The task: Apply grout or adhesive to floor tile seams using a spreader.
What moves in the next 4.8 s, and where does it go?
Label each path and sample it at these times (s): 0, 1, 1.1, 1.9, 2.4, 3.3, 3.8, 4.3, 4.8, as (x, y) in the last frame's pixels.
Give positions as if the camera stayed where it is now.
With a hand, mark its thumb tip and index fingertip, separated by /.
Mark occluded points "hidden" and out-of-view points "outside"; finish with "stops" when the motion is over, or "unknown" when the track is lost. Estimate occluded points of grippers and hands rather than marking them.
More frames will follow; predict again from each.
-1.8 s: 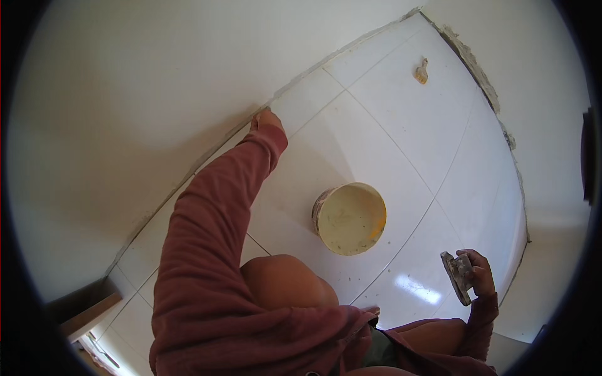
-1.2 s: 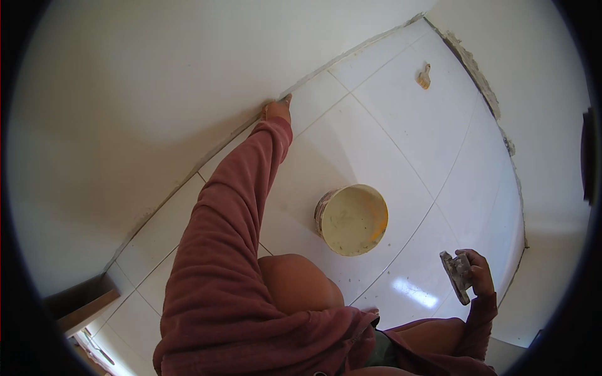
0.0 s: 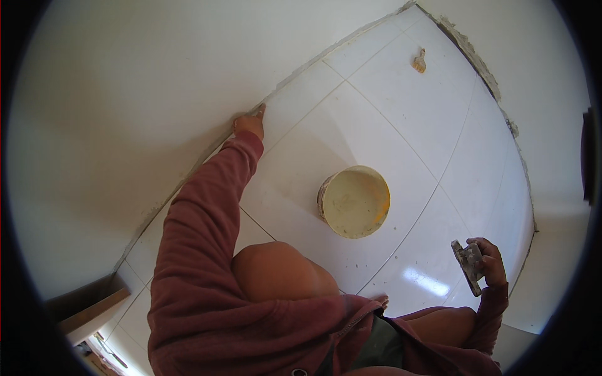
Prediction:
left hand: (255, 124)/(257, 109) (305, 173)/(314, 161) (330, 186)/(342, 177) (269, 155)/(257, 137) (281, 119)/(265, 116) (337, 200)/(346, 202) (269, 130)/(244, 125) (262, 121)/(244, 129) (267, 118)/(242, 126)

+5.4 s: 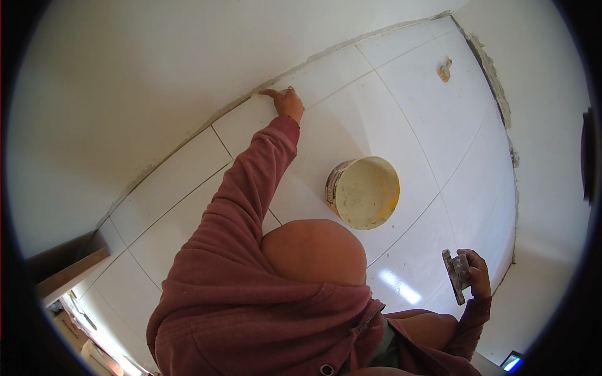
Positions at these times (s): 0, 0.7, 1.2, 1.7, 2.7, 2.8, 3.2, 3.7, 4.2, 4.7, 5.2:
left hand: (290, 87)/(261, 94) (278, 95)/(274, 92) (301, 86)/(288, 85) (307, 103)/(299, 96) (361, 198)/(372, 182) (349, 204)/(358, 192) (341, 195)/(344, 199) (251, 123)/(233, 114) (261, 114)/(239, 113) (274, 104)/(248, 97) (292, 101)/(265, 101)

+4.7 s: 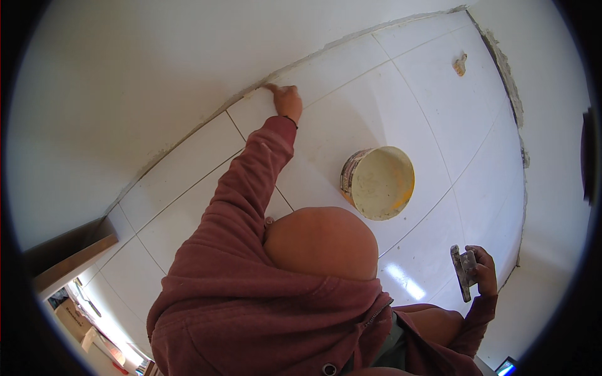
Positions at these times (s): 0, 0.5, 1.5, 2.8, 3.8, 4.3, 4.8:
left hand: (289, 90)/(263, 83) (308, 87)/(280, 87) (310, 78)/(301, 75) (284, 90)/(248, 94) (282, 96)/(257, 96) (336, 207)/(358, 190) (335, 205)/(345, 181)

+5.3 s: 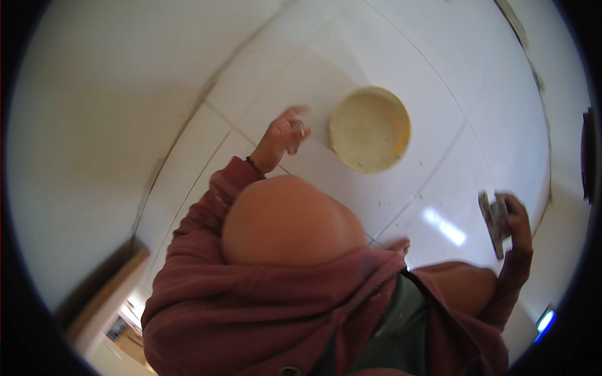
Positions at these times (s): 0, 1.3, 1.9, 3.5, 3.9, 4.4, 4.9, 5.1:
rectangular grout spreader: (495, 223) (492, 222) (492, 222) (491, 223) (486, 215) (456, 206) (467, 238) (448, 274)
left hand: (314, 144)/(320, 131) (237, 79)/(224, 92) (249, 71)/(244, 69) (338, 77)/(333, 54) (328, 166)/(341, 151) (301, 139)/(308, 117) (303, 116)/(318, 102) (304, 118)/(317, 102)
right hand: (505, 222)/(497, 197) (504, 218)/(494, 192) (504, 218)/(494, 192) (504, 219)/(494, 194) (498, 211)/(487, 188) (467, 196)/(453, 187) (479, 235)/(468, 226) (463, 267)/(451, 261)

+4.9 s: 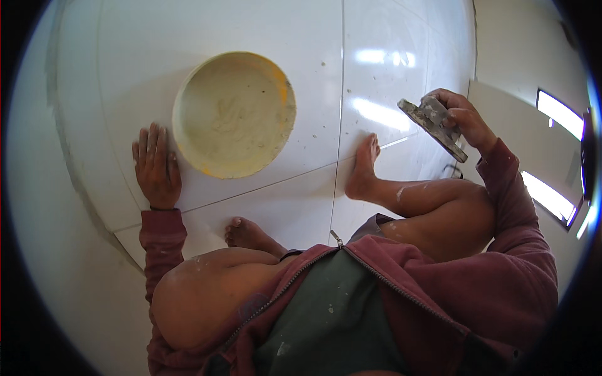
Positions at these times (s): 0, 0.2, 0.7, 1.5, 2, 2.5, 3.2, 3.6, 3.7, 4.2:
yellow grout bucket: (234, 115) (234, 115) (234, 115) (233, 125) (231, 125) (234, 125) (237, 130) (278, 166) (299, 175) (301, 171)
rectangular grout spreader: (434, 127) (433, 169) (337, 24) (336, 107) (284, 141) (333, 158) (353, 143) (349, 149) (347, 161) (307, 154)
left hand: (168, 154)/(163, 128) (170, 157)/(162, 130) (171, 158)/(161, 133) (177, 114)/(181, 89) (176, 115)/(181, 90) (181, 120)/(187, 91) (182, 129)/(186, 96) (231, 166)/(214, 116) (269, 180)/(243, 124) (290, 182)/(260, 130)
right hand: (447, 123)/(425, 107) (446, 155)/(427, 149) (349, 31)/(345, 20) (351, 101)/(332, 98) (308, 147)/(302, 119) (339, 164)/(331, 137) (368, 133)/(349, 131) (370, 138)/(349, 132) (357, 147)/(343, 148) (309, 145)/(300, 141)

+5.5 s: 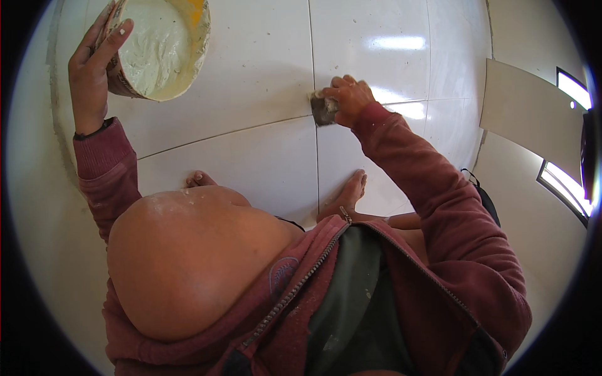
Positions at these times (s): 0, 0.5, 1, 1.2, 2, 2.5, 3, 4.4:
rectangular grout spreader: (325, 108) (328, 92) (337, 92) (330, 98) (331, 63) (324, 80) (333, 129) (338, 111)
left hand: (121, 25)/(114, 6) (119, 28)/(112, 10) (115, 26)/(110, 10) (114, 26)/(109, 11) (117, 24)/(112, 8) (113, 26)/(110, 9) (108, 28)/(111, 9) (119, 32)/(126, 11)
right hand: (343, 109)/(330, 97) (342, 88)/(326, 84) (342, 81)/(330, 77) (346, 90)/(333, 86) (349, 67)/(331, 58) (340, 76)/(323, 67) (345, 121)/(330, 114) (346, 98)/(332, 92)

